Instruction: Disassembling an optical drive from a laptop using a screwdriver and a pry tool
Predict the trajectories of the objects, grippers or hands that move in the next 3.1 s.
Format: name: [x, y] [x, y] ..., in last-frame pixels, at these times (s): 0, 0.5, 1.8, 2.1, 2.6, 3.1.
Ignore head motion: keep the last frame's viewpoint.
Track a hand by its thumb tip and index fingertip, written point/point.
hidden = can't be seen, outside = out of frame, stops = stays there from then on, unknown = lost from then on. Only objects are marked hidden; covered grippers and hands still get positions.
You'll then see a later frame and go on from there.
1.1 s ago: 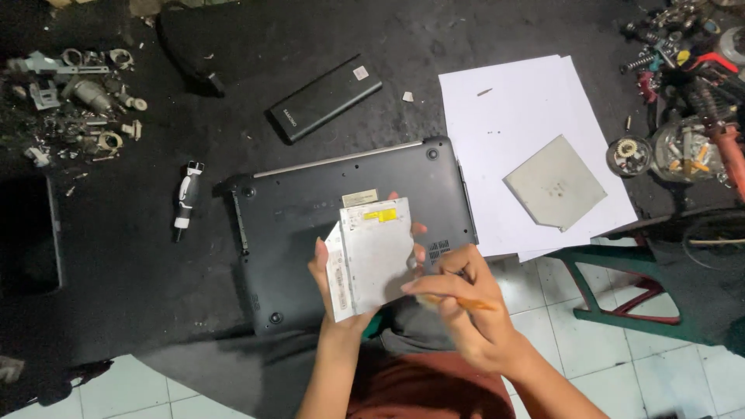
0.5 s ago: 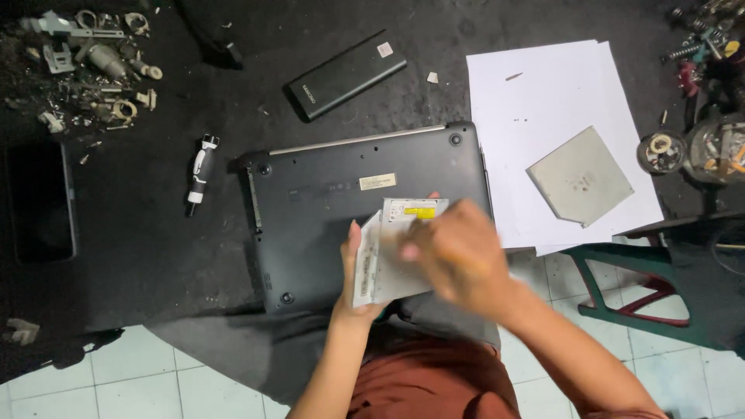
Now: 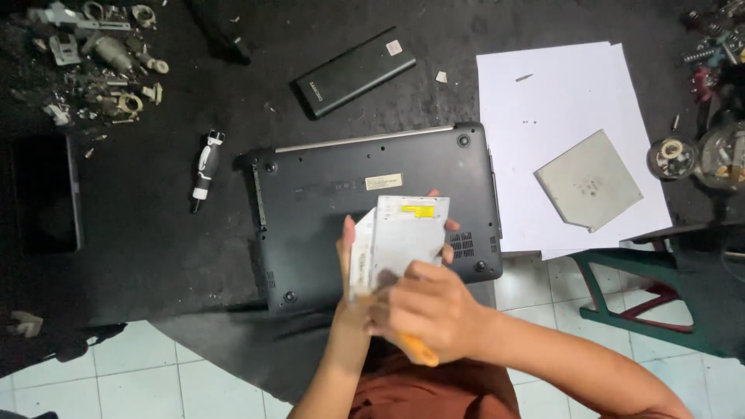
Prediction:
silver optical drive with yellow label: [400, 244] [400, 256] [444, 306] [383, 264] [369, 243] [360, 235]
orange-handled brush: [402, 334] [464, 220] [533, 222] [535, 207] [507, 288] [449, 314]
left hand: [348, 205]/[426, 189] [346, 222]/[417, 203] [435, 365]/[448, 223] [287, 259]/[358, 190] [278, 252]/[333, 196] [276, 235]/[321, 180]
right hand: [369, 313]/[384, 314] [449, 223]/[437, 245] [531, 200]/[513, 237] [527, 201]/[496, 217] [495, 277]/[469, 268] [443, 310]/[425, 310]

